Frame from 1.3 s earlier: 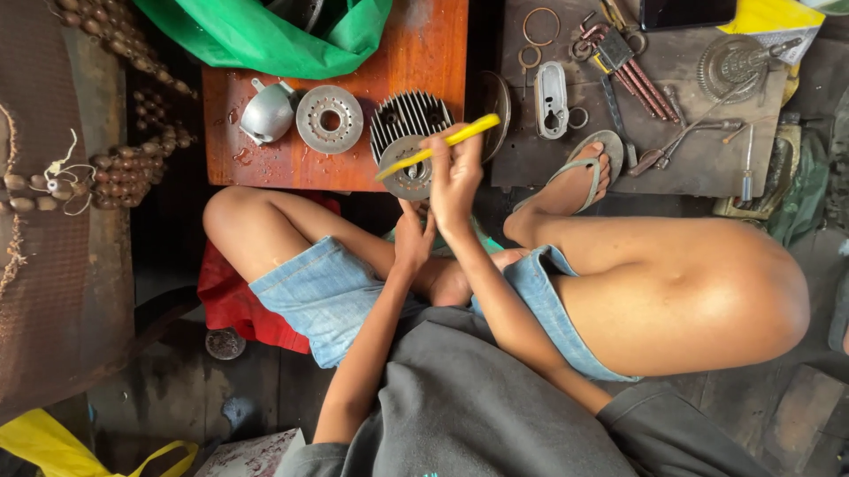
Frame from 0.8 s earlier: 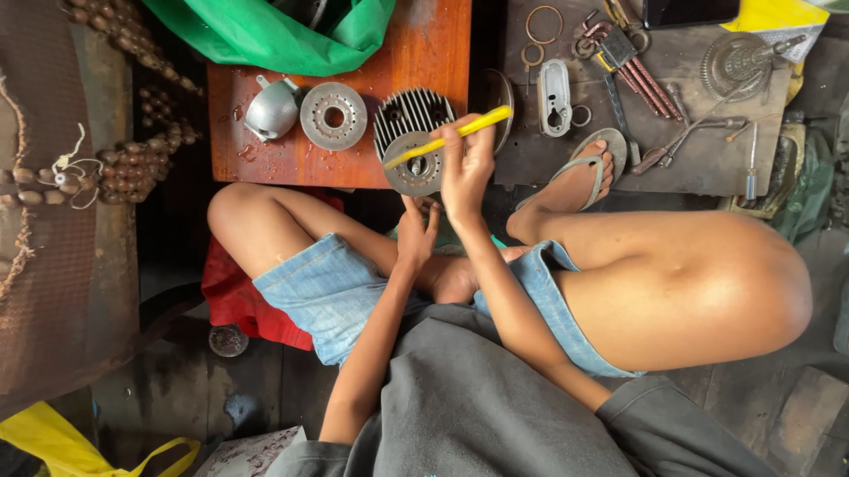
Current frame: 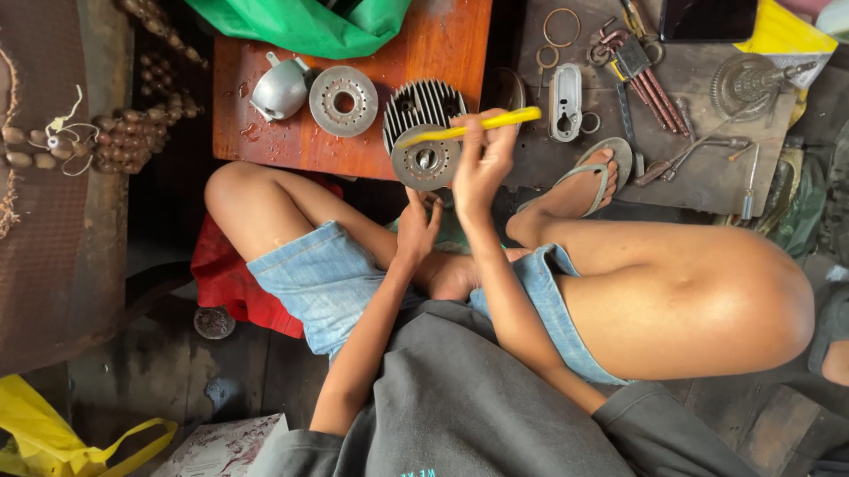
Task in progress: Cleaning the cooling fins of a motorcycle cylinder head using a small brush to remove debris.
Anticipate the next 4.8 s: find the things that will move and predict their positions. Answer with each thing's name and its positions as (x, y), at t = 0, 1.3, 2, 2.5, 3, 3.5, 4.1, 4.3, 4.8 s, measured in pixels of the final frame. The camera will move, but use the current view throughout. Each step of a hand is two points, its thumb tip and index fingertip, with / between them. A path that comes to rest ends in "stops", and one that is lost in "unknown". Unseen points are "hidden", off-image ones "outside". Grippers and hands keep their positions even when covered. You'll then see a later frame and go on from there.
small yellow brush: (470, 129) (459, 139) (450, 137) (494, 125) (468, 132) (463, 129) (462, 133) (489, 118) (475, 129)
left hand: (438, 202)/(416, 177) (440, 201)/(427, 188) stops
right hand: (469, 120)/(472, 118) (464, 127)/(471, 125) (461, 124)/(465, 121) (500, 116)/(500, 114) (477, 120)/(480, 118) (474, 118)/(477, 115) (473, 121)/(477, 119) (494, 111)/(496, 109) (481, 119)/(484, 117)

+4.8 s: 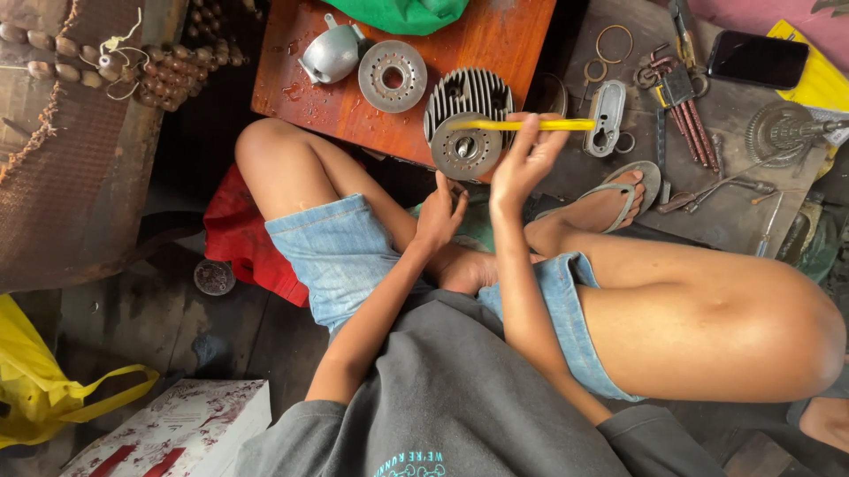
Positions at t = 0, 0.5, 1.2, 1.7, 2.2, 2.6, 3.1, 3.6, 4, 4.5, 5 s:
small yellow brush: (523, 126) (496, 127) (501, 128) (529, 126) (491, 134) (501, 130) (528, 128) (492, 134) (494, 133) (532, 127) (504, 133)
right hand: (532, 116)/(534, 116) (505, 117)/(511, 115) (510, 118)/(516, 117) (538, 118)/(540, 116) (506, 123)/(511, 123) (512, 122)/(517, 120) (535, 120)/(540, 119) (510, 122)/(514, 123) (507, 123)/(511, 122) (542, 119)/(543, 119) (522, 123)/(525, 122)

